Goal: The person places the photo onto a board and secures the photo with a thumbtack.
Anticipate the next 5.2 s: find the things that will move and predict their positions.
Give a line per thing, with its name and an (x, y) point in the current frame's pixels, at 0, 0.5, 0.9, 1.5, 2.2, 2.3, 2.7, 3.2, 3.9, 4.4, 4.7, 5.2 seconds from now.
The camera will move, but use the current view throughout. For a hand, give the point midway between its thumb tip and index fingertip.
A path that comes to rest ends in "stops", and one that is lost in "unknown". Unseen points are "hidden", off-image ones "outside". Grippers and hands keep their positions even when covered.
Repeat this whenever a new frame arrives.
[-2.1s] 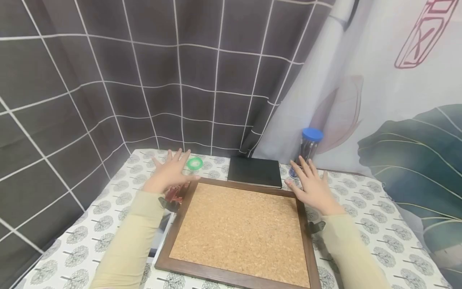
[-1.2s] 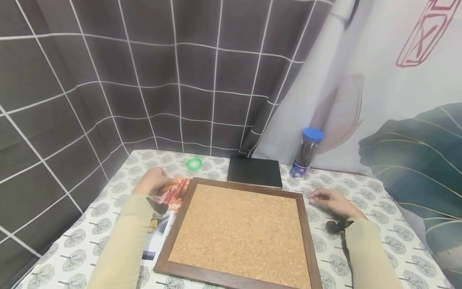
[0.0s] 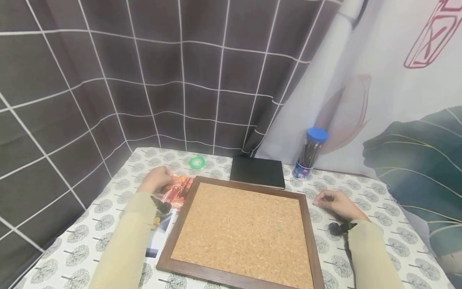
orange dog photo: (178, 192) (177, 191) (176, 190) (176, 189) (177, 168) (182, 168) (202, 177) (215, 201) (215, 210) stops
small thumbtack: hidden (312, 194) (314, 193) (313, 192) (315, 191) (314, 191) (314, 190) (314, 191) (291, 187) (236, 185) (219, 189) (220, 189)
left hand: (174, 180) (172, 179) (172, 177) (169, 173) (170, 147) (172, 147) (193, 159) (209, 180) (212, 191) stops
right hand: (319, 203) (317, 198) (319, 195) (319, 195) (320, 193) (320, 193) (319, 192) (319, 193) (296, 190) (240, 186) (221, 189) (221, 191)

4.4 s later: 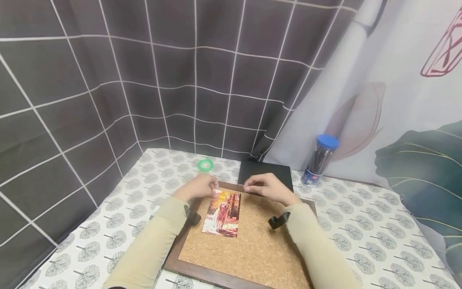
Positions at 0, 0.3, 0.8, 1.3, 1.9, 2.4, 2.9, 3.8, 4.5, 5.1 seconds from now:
small thumbtack: (244, 189) (227, 192) stops
right hand: (248, 190) (229, 192) stops

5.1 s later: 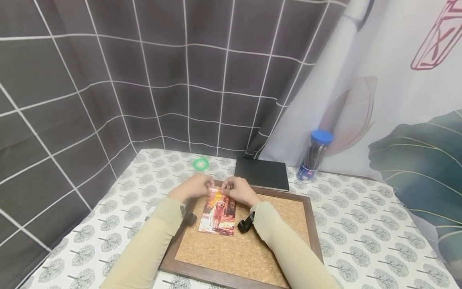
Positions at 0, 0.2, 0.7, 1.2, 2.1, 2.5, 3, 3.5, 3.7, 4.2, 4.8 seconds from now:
left hand: (215, 193) (216, 194) (216, 193) (215, 193) (216, 193) (215, 194) (215, 194) (216, 194) (216, 193) (204, 182) (171, 200)
right hand: (224, 192) (224, 192) (224, 192) (224, 192) (224, 192) (225, 191) (263, 184) (333, 200) (328, 204) stops

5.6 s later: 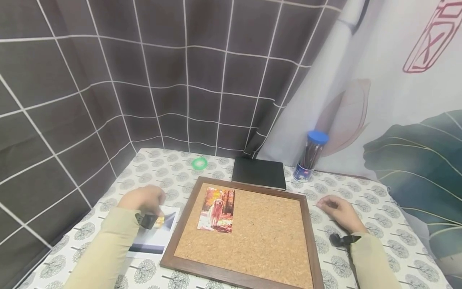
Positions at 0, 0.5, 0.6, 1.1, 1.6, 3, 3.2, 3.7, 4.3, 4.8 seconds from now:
white-bordered yellow duck photo: (154, 230) (154, 227) (154, 227) (156, 224) (157, 224) (242, 198) (258, 209) (261, 215) stops
left hand: (162, 213) (161, 209) (162, 208) (156, 210) (158, 209) (236, 177) (251, 188) (255, 197) stops

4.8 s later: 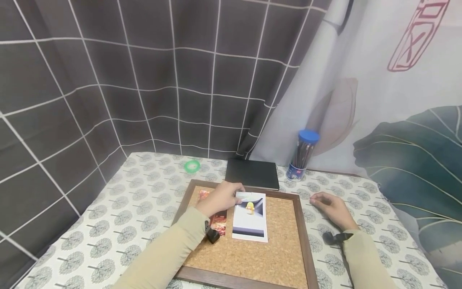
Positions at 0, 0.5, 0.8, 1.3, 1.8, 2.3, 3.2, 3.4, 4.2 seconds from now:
small thumbtack: hidden hidden (313, 198) (311, 198) (301, 188) (245, 180) (251, 196) stops
right hand: (315, 200) (316, 200) (317, 198) (316, 199) (304, 188) (249, 182) (254, 197) stops

